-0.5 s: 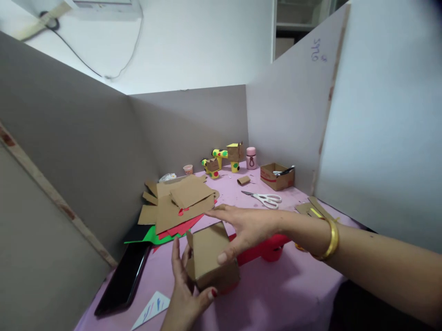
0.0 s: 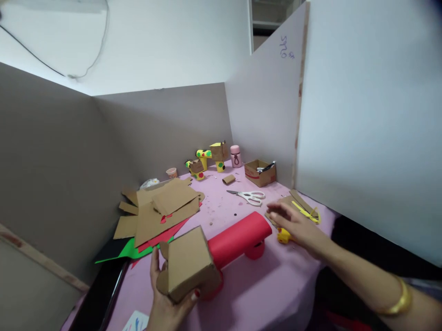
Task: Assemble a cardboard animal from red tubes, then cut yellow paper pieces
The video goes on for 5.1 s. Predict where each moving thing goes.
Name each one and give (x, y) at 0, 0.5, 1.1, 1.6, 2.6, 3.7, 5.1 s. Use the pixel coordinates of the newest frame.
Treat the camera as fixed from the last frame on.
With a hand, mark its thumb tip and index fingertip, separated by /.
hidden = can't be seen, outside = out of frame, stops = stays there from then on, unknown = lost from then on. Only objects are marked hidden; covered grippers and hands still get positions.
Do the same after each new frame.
red tube animal with cardboard head: (218, 250) (219, 244) (221, 246) (217, 240) (220, 248) (222, 242) (221, 241)
left hand: (201, 281)/(151, 249) (200, 273)/(155, 239) (202, 272)/(162, 240) (245, 280)/(249, 249) (259, 308)/(262, 278) (212, 276)/(209, 261) (213, 275)/(211, 264)
right hand: (269, 213)/(264, 207) (247, 251)/(252, 223) (254, 255)/(253, 235) (255, 254)/(252, 233) (254, 257)/(254, 231) (248, 253)/(251, 241) (220, 290)/(212, 267)

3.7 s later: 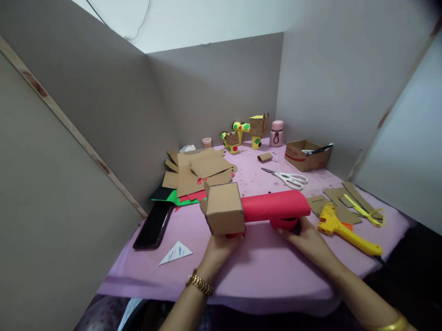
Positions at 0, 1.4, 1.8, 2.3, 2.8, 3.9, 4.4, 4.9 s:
red tube animal with cardboard head: (253, 208) (252, 207) (244, 206) (245, 204) (242, 207) (242, 211) (245, 213) (249, 216)
right hand: (279, 225)/(283, 215) (246, 245)/(240, 226) (257, 251)/(250, 238) (277, 221)/(280, 203) (280, 231)/(278, 210) (282, 235)/(281, 210) unknown

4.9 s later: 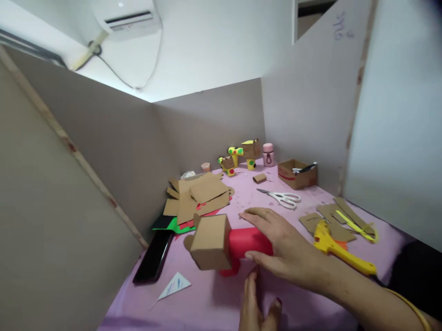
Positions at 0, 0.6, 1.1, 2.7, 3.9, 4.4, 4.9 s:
red tube animal with cardboard head: (237, 243) (235, 259) (242, 248) (277, 255) (280, 261) (275, 251) (277, 255)
left hand: (274, 304)/(257, 269) (266, 327)/(260, 285) (236, 297)/(233, 275) outside/(221, 296) (257, 317)/(268, 293) outside outside
right hand: (250, 254)/(240, 215) (206, 261)/(200, 211) (217, 244)/(210, 203) (275, 201)/(254, 206) (292, 205)/(278, 197) (300, 203)/(281, 198) (303, 206)/(284, 199)

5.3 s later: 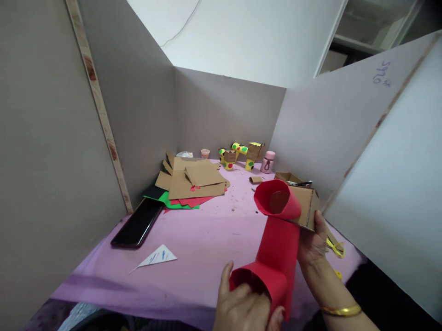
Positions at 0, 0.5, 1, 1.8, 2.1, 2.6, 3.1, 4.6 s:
red tube animal with cardboard head: (278, 244) (279, 246) (274, 251) (248, 212) (237, 223) (231, 222) (224, 232) (237, 213)
left hand: (268, 301)/(267, 311) (280, 307)/(284, 318) (281, 312)/(283, 305) (219, 274)/(219, 256) (223, 280)/(225, 264) (225, 280)/(225, 264) (226, 259)/(217, 243) (218, 222)/(204, 199)
right hand: (314, 210)/(302, 198) (305, 213)/(291, 204) (297, 213)/(280, 205) (230, 186)/(236, 172) (210, 202)/(219, 182) (203, 202)/(214, 184) (226, 189)/(229, 180) (295, 189)/(285, 190)

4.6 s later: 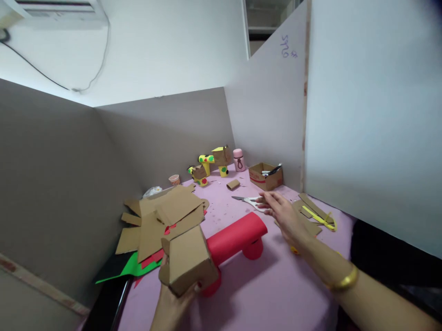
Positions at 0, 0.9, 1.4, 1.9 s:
red tube animal with cardboard head: (219, 246) (211, 240) (217, 242) (218, 241)
left hand: (196, 276)/(176, 250) (189, 262)/(167, 247) (198, 269)/(168, 253) unknown
right hand: (263, 192)/(257, 195) (255, 232)/(256, 241) (263, 248)/(263, 238) (240, 236)/(253, 211)

